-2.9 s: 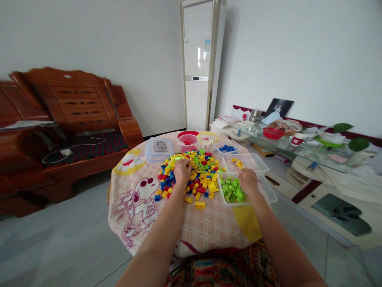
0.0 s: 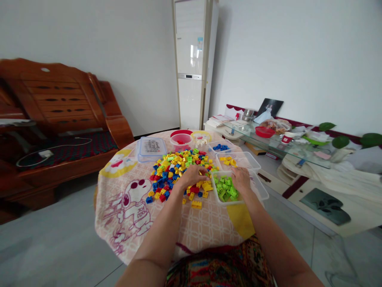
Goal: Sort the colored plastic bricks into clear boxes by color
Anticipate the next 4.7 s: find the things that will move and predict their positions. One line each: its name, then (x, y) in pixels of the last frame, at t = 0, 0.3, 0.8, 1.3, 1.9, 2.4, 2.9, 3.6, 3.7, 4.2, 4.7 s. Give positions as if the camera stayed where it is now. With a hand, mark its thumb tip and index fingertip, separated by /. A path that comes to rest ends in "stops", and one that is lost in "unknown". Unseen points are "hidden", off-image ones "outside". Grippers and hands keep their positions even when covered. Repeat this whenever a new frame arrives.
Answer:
left hand: (207, 178)/(207, 175) (208, 189)/(209, 184) (211, 165)/(211, 164) (205, 165)/(206, 160) (199, 173)/(202, 171) (204, 163)/(205, 162) (199, 165)/(200, 161) (196, 172)/(199, 170) (198, 169)/(200, 166) (216, 164)/(217, 163) (201, 168)/(204, 167)

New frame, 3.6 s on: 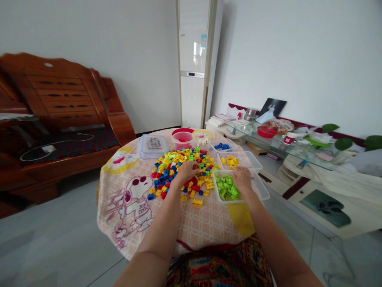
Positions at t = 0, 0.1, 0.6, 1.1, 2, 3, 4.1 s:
left hand: (198, 171)/(200, 168) (199, 168)/(202, 164) (218, 163)/(219, 162) (202, 167)/(205, 166) (201, 173)/(203, 163) (203, 184)/(205, 182) (210, 193)/(212, 189)

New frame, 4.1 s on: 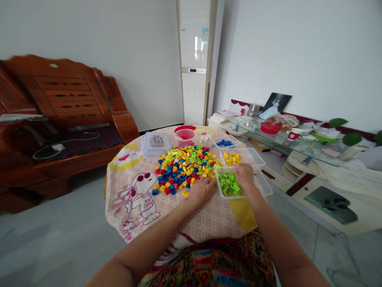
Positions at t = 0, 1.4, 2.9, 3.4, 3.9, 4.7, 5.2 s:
left hand: (212, 188)/(214, 185) (224, 156)/(225, 157) (220, 161)/(222, 156) (203, 162)/(206, 157) (204, 160)/(206, 158) (201, 160)/(204, 155) (202, 165)/(203, 162)

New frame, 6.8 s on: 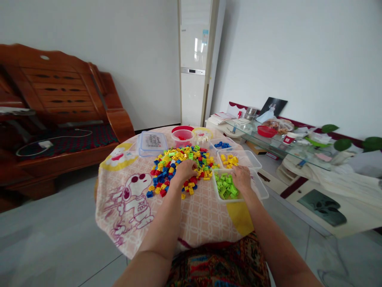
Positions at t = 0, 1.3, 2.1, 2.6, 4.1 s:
left hand: (196, 174)/(196, 170) (187, 164)/(188, 162) (200, 164)/(203, 161) (218, 164)/(221, 155) (219, 157)/(220, 155)

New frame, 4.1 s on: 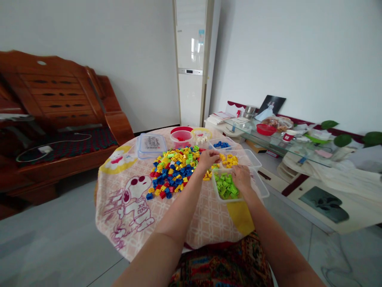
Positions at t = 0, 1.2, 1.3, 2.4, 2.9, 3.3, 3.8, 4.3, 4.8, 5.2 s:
left hand: (218, 157)/(219, 154) (199, 166)/(204, 164) (197, 165)/(202, 162) (197, 169)/(200, 166) (202, 165)/(202, 164) (217, 163)/(219, 157) (205, 172)/(205, 170) (203, 171)/(205, 170) (219, 164)/(221, 158) (195, 161)/(197, 158)

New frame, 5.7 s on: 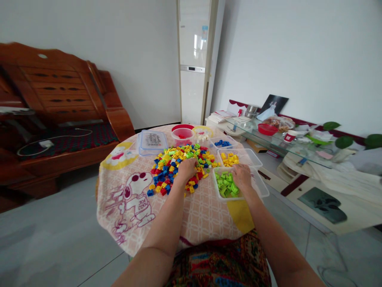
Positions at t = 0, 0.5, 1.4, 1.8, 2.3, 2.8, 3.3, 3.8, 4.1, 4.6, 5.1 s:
left hand: (194, 171)/(197, 166) (210, 163)/(213, 160) (199, 169)/(202, 168) (202, 171)/(203, 169) (205, 167)/(206, 162) (220, 160)/(222, 153) (213, 168)/(217, 169) (211, 165)/(217, 165) (223, 162)/(229, 158) (195, 189)/(197, 171) (191, 184)/(198, 176)

